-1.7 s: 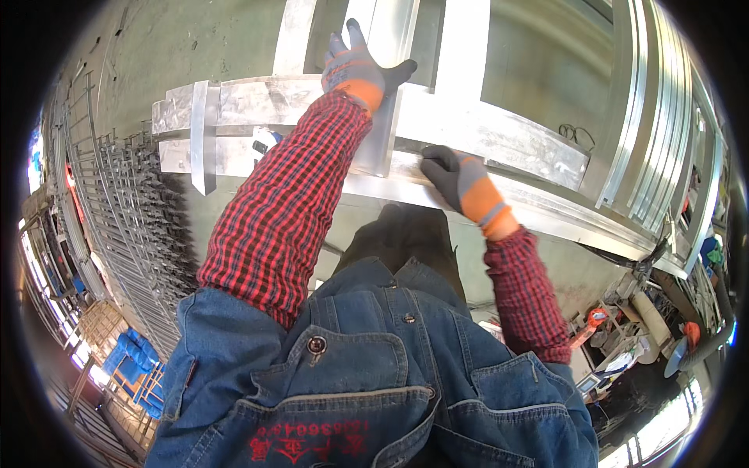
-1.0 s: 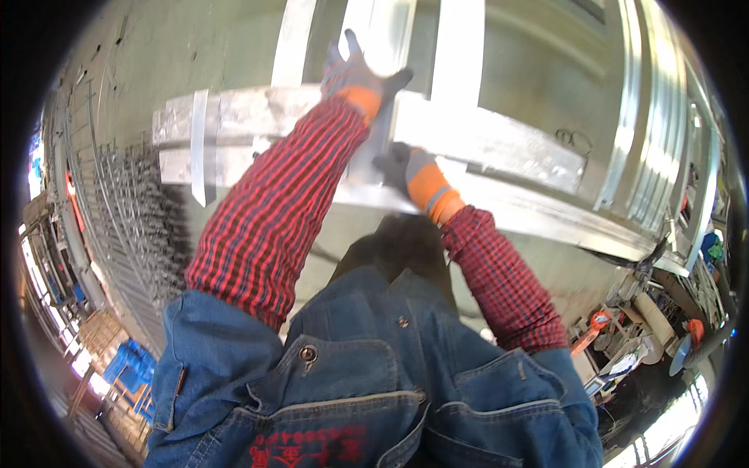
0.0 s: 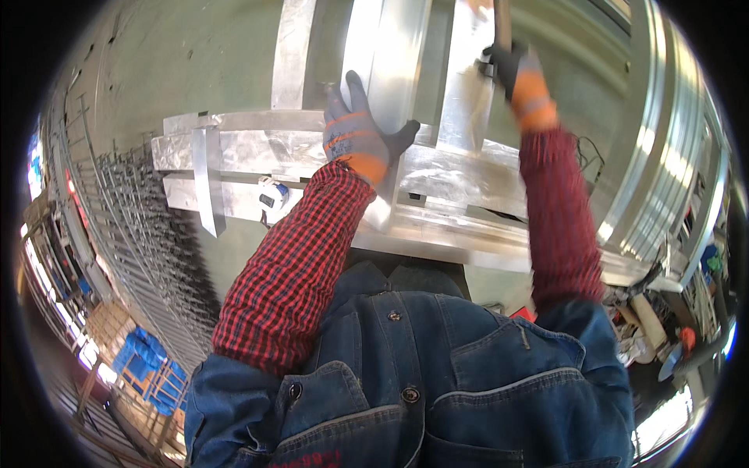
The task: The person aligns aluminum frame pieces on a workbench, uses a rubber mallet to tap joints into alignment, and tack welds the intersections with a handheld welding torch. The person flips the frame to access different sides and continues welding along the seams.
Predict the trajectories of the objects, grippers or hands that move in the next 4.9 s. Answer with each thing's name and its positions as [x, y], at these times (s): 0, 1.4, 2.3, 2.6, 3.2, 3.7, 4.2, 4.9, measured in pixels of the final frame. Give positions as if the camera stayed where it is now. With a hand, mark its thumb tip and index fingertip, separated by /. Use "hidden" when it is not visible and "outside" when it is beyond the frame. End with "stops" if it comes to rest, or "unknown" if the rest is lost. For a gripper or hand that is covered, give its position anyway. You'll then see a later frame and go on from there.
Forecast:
orange rubber mallet: [502, 21] [438, 256] [425, 260] [449, 267] [498, 176] [486, 132] [481, 131] [477, 129]
wide aluminum profile: [398, 58] [395, 80] [395, 78] [396, 78] [392, 92] [392, 92] [393, 86] [400, 24]
left hand: [412, 129]/[347, 76] [416, 118]/[352, 61] [416, 118]/[351, 62] [419, 123]/[353, 63] [366, 248]/[350, 205] [368, 242]/[313, 207] [377, 241]/[359, 190] [379, 211]/[340, 168]
right hand: [487, 44]/[492, 48] [411, 296]/[413, 276] [403, 293]/[398, 281] [426, 296]/[419, 288] [488, 227]/[493, 212] [493, 177]/[490, 169] [480, 175]/[486, 163] [476, 169]/[484, 160]

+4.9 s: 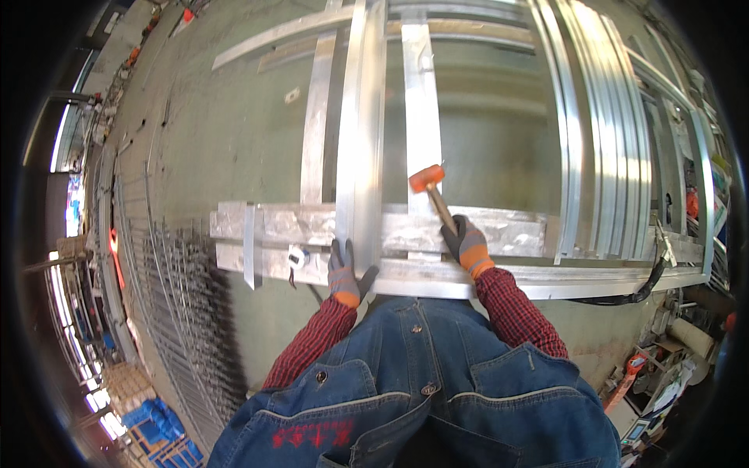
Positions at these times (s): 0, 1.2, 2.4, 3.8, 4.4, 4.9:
orange rubber mallet: [435, 197] [444, 209] [430, 184] [435, 198] [452, 182] outside
wide aluminum profile: [370, 135] [374, 116] [375, 112] [385, 75] [390, 80] [391, 81]
left hand: [376, 270]/[345, 239] [382, 214]/[338, 195] [359, 110]/[331, 110] [357, 15]/[369, 14] stops
right hand: [443, 228]/[452, 222] [443, 242]/[454, 238] [431, 200]/[453, 198] [460, 184]/[472, 174] [469, 214]/[477, 206] [422, 8]/outside

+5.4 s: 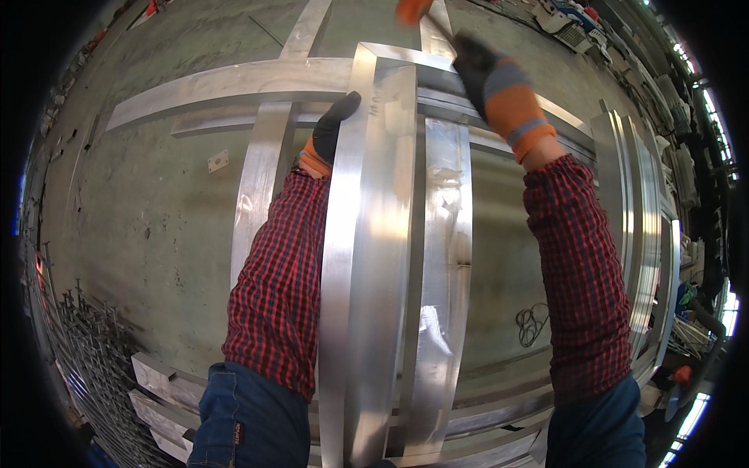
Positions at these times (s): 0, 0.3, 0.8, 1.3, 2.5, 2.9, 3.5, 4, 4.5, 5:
orange rubber mallet: [431, 23] [429, 35] [417, 47] [430, 9] [431, 49] [455, 201] hidden hidden [449, 226] [454, 199]
wide aluminum profile: [384, 240] [383, 238] [383, 237] [381, 239] [381, 246] [368, 256] [363, 265] [364, 272] [370, 280] [386, 255]
left hand: [351, 97]/[375, 92] [349, 95]/[372, 93] [347, 98]/[375, 90] [349, 98]/[376, 92] [352, 96]/[381, 92] [346, 101]/[354, 107] [361, 139]/[331, 151] [365, 137]/[330, 151] [420, 175]/[377, 129] [414, 177]/[375, 137]
right hand: [453, 56]/[455, 37] [453, 71]/[458, 50] [444, 87]/[441, 65] [451, 50]/[451, 30] [453, 93]/[457, 75] [455, 242]/[460, 229] [379, 107]/[401, 128] [378, 104]/[393, 122] [446, 142]/[459, 148] [466, 250]/[481, 243]

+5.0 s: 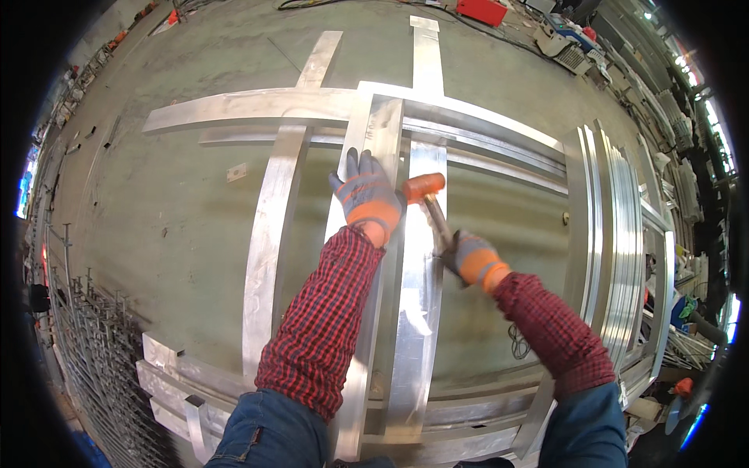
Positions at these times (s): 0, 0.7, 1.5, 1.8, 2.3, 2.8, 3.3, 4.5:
orange rubber mallet: [433, 208] [443, 153] [444, 119] [435, 116] [436, 123] [444, 133] [411, 132] [436, 148]
wide aluminum profile: [374, 252] [381, 231] [379, 240] [376, 241] [373, 242] [371, 248] stops
left hand: [397, 189]/[368, 157] [393, 195]/[380, 159] [393, 195]/[380, 160] [392, 195]/[377, 160] [388, 197]/[376, 161] [395, 190]/[347, 150] stops
right hand: [443, 251]/[459, 247] [483, 137]/[480, 130] [484, 126]/[480, 113] [472, 115]/[471, 103] [477, 123]/[479, 112] [467, 165]/[460, 172] [418, 157]/[406, 168] [435, 171]/[415, 173]

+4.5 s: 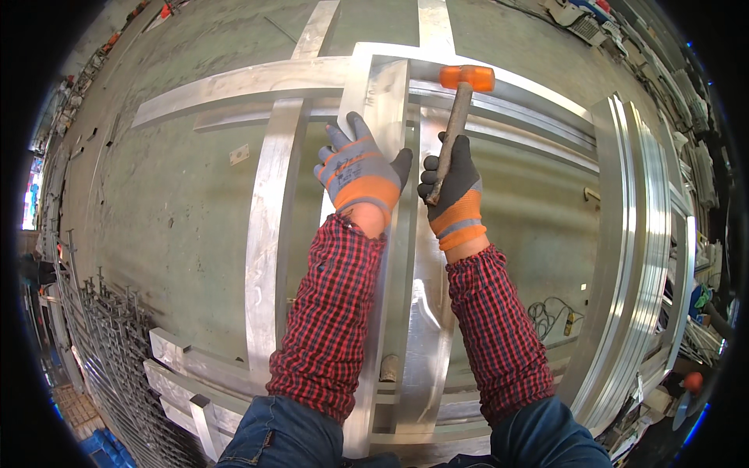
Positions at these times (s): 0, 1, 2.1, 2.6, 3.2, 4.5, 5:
orange rubber mallet: [461, 108] [484, 197] [483, 231] [483, 232] [527, 221] [440, 297] [440, 297]
wide aluminum profile: [384, 234] [338, 201] [388, 159] [441, 178] [349, 222] [348, 294] [348, 294]
left hand: [401, 157]/[349, 119] [377, 139]/[325, 100] [385, 47]/[362, 28] [405, 129]/[414, 94] [396, 130]/[332, 92] [335, 345]/[315, 337] [347, 341]/[312, 312]
right hand: [460, 136]/[436, 138] [469, 249]/[484, 236] [470, 256]/[467, 255] [469, 258]/[464, 258] [505, 261]/[509, 252] [483, 365]/[504, 346] [527, 457]/[545, 450]

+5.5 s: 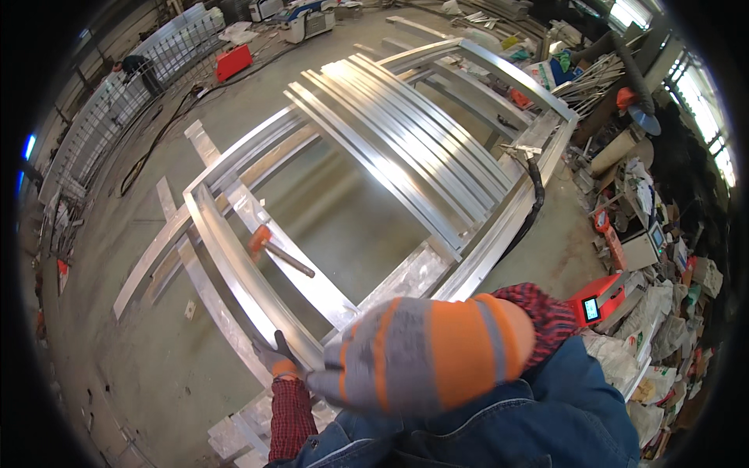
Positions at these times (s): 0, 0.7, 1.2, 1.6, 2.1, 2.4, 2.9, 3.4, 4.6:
left hand: [278, 331]/[252, 336] [325, 365]/[285, 378] [306, 387]/[293, 378] [320, 401]/[314, 397] [344, 372]/[294, 377] [350, 371]/[296, 377] [343, 369]/[297, 375] [330, 365]/[298, 369] [340, 361]/[292, 371]
right hand: [358, 392]/[331, 375] [566, 417]/[549, 421] [532, 346]/[516, 341] [466, 292]/[470, 270] [472, 294]/[478, 270] [475, 293]/[478, 269] [476, 291]/[479, 268] [482, 291]/[480, 268] [486, 292]/[482, 269]

